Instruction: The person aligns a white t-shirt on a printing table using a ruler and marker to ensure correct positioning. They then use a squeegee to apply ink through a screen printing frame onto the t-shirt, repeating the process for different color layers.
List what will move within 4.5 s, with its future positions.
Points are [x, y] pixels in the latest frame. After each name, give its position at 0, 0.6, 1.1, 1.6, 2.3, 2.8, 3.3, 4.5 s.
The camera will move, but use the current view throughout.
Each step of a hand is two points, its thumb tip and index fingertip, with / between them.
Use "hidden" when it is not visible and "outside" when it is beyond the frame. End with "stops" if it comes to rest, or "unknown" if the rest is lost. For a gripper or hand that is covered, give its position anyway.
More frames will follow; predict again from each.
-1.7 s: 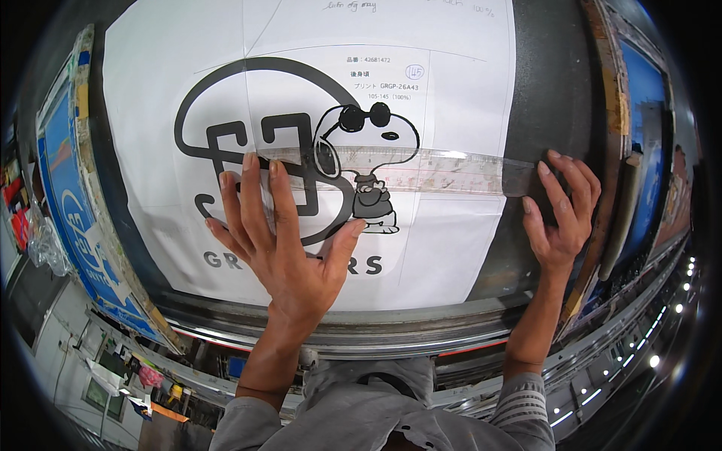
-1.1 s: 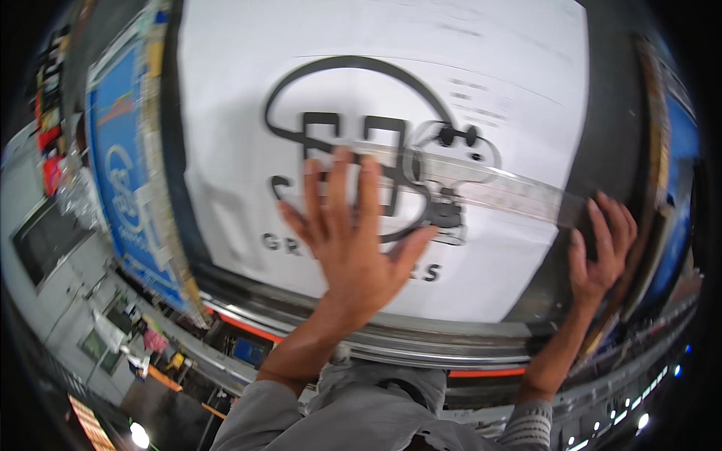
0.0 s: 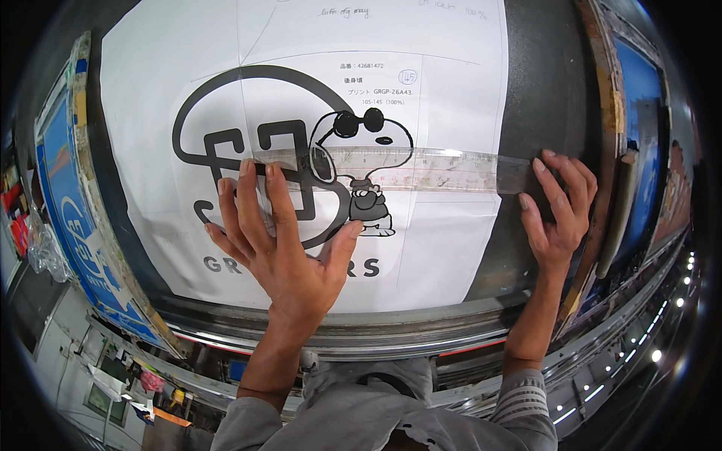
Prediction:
clear plastic ruler: [411, 170] [410, 169] [409, 169] [409, 170] [423, 154] [481, 162] [457, 160] [457, 160]
left hand: [352, 223]/[275, 168] [336, 223]/[274, 169] unknown
right hand: [524, 198]/[537, 164] [523, 197]/[537, 163] [524, 197]/[537, 163] [524, 197]/[538, 163] [520, 190]/[537, 160] [544, 204]/[582, 196] [513, 337]/[519, 345] [420, 342]/[414, 339]

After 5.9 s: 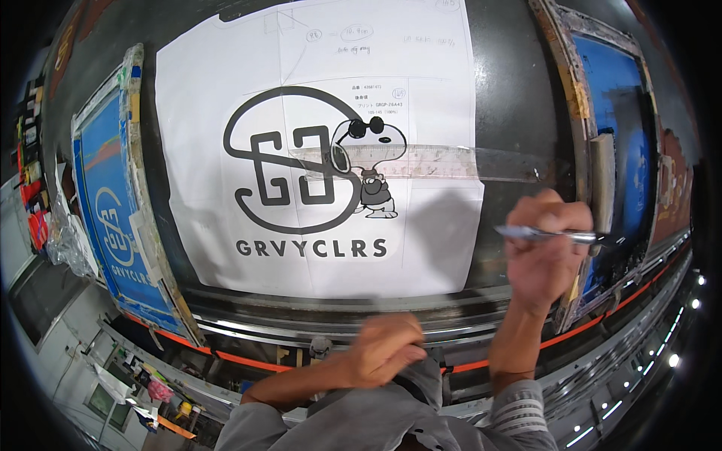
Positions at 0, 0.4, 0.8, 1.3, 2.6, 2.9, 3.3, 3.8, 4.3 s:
clear plastic ruler: [426, 161] [415, 164] [422, 165] [416, 169] [408, 170] [408, 169] [421, 168] [421, 171] [428, 200]
black and silver marker: [547, 235] [520, 213] [520, 206] [474, 194] [463, 196] [463, 195] [518, 180] [511, 199] [503, 222]
left hand: [422, 343]/[406, 339] [405, 247]/[372, 246] [396, 231]/[370, 232] [385, 232]/[359, 237] [388, 229]/[359, 240] [387, 229]/[358, 238] [382, 227]/[359, 234] [377, 231]/[357, 242] [376, 255]/[356, 267]
right hand: [557, 233]/[547, 224] [512, 204]/[513, 187] [510, 201]/[514, 181] [444, 175]/[463, 177] [438, 178]/[453, 178] [434, 180]/[450, 180] [487, 168]/[495, 145] [490, 189]/[495, 173] [482, 217]/[487, 201]

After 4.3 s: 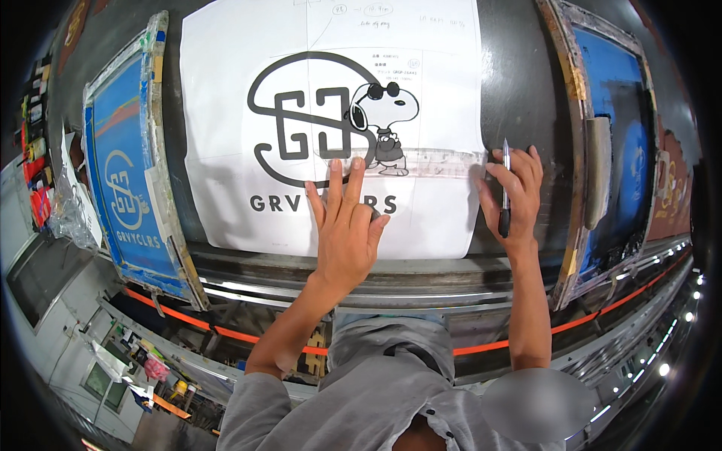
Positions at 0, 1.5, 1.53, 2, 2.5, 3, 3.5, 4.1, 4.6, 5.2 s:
clear plastic ruler: [435, 163] [426, 203] [429, 202] [425, 203] [425, 203] [424, 204] [421, 206] [425, 205] [431, 203] [425, 207]
black and silver marker: [505, 188] [503, 225] [502, 225] [506, 224] [504, 225] [503, 226] [500, 226] stops
left hand: [385, 213]/[365, 225] [397, 250]/[380, 259] unknown
right hand: [485, 184]/[491, 166] [484, 217]/[489, 203] stops

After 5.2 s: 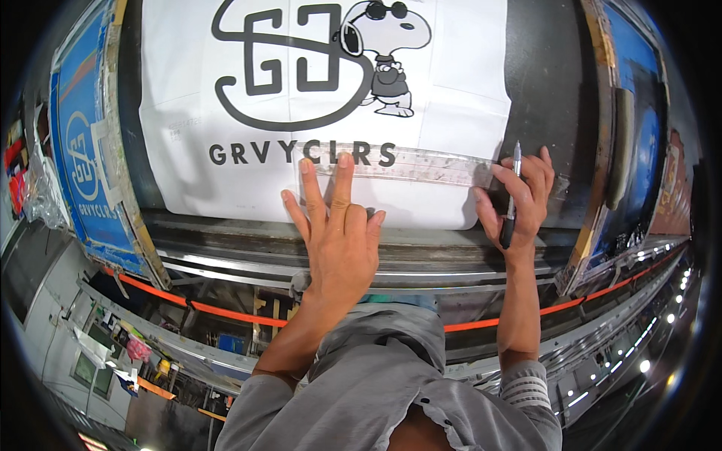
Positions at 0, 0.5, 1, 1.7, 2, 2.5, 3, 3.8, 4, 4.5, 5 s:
clear plastic ruler: [429, 166] [426, 167] [424, 168] [420, 170] [420, 170] [420, 170] [420, 170] [450, 163] [451, 158] [450, 150] [449, 151]
black and silver marker: [512, 195] [527, 200] [530, 192] [481, 188] [480, 189] [479, 189] [485, 187] [501, 211] [502, 201] [503, 180] [509, 183]
left hand: [378, 216]/[360, 227] [375, 214]/[357, 227] [373, 216]/[355, 228] [375, 217]/[355, 228] [376, 217]/[355, 229] [377, 217]/[355, 229] [373, 217]/[355, 228] [373, 200]/[359, 210] [377, 188]/[360, 197] [376, 177]/[358, 185] [374, 177]/[357, 184]
right hand: [482, 192]/[496, 169] [506, 194]/[516, 167] [511, 175]/[513, 151] [450, 169]/[464, 171] [449, 168]/[461, 171] [448, 170]/[460, 172] [453, 167]/[466, 169] [489, 200]/[500, 182] [496, 195]/[504, 174] [502, 182]/[504, 158] [501, 179]/[506, 161]

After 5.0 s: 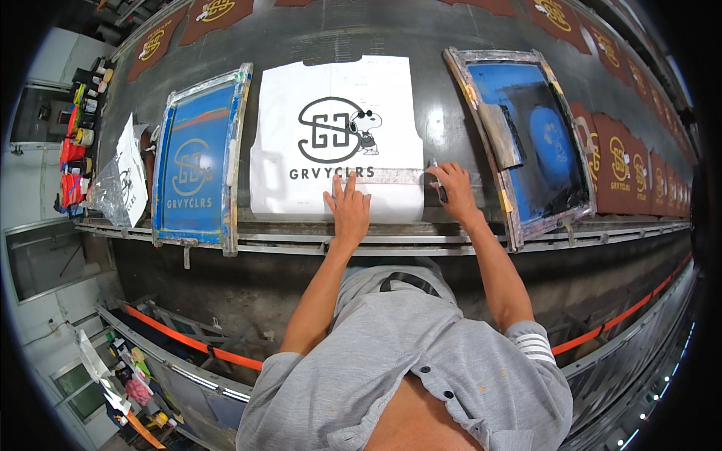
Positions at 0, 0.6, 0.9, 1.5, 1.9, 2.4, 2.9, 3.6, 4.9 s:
clear plastic ruler: [403, 176] [402, 177] [389, 182] [365, 122] [372, 140] [375, 144] stops
black and silver marker: [440, 185] [439, 179] [441, 190] [388, 156] [384, 220] [377, 221] stops
left hand: [368, 197]/[360, 204] [366, 195]/[359, 202] [339, 195]/[341, 201] [359, 133]/[341, 132] [372, 149]/[354, 131] stops
right hand: [437, 186]/[431, 171] [440, 189]/[432, 169] [434, 190]/[432, 180] [377, 153]/[381, 143] [379, 219]/[380, 204] [371, 221]/[375, 205] stops

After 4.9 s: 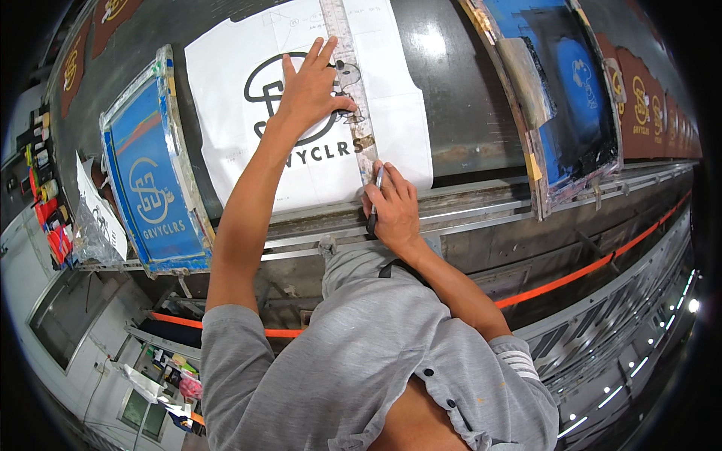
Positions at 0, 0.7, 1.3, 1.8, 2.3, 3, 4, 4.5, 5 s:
clear plastic ruler: [357, 104] [356, 86] [354, 85] [355, 86] [355, 90] [337, 95] [314, 97] [314, 97] [323, 89]
black and silver marker: [376, 202] [405, 56] [387, 47] [385, 72] [397, 166] [419, 197] [465, 200] [457, 189] [464, 192]
left hand: [355, 107]/[328, 91] [355, 111]/[332, 96] [355, 111]/[333, 95] [354, 112]/[332, 94] [356, 110]/[331, 91] [334, 115]/[315, 94] [318, 245]/[320, 239] [306, 205]/[303, 215] [349, 140]/[328, 131]
right hand: [373, 200]/[371, 187] [388, 49]/[388, 51] [370, 39]/[372, 44] [371, 63]/[377, 69] [386, 153]/[392, 156] [406, 183]/[408, 173] [455, 189]/[452, 181] [448, 180]/[451, 168] [453, 180]/[456, 170]

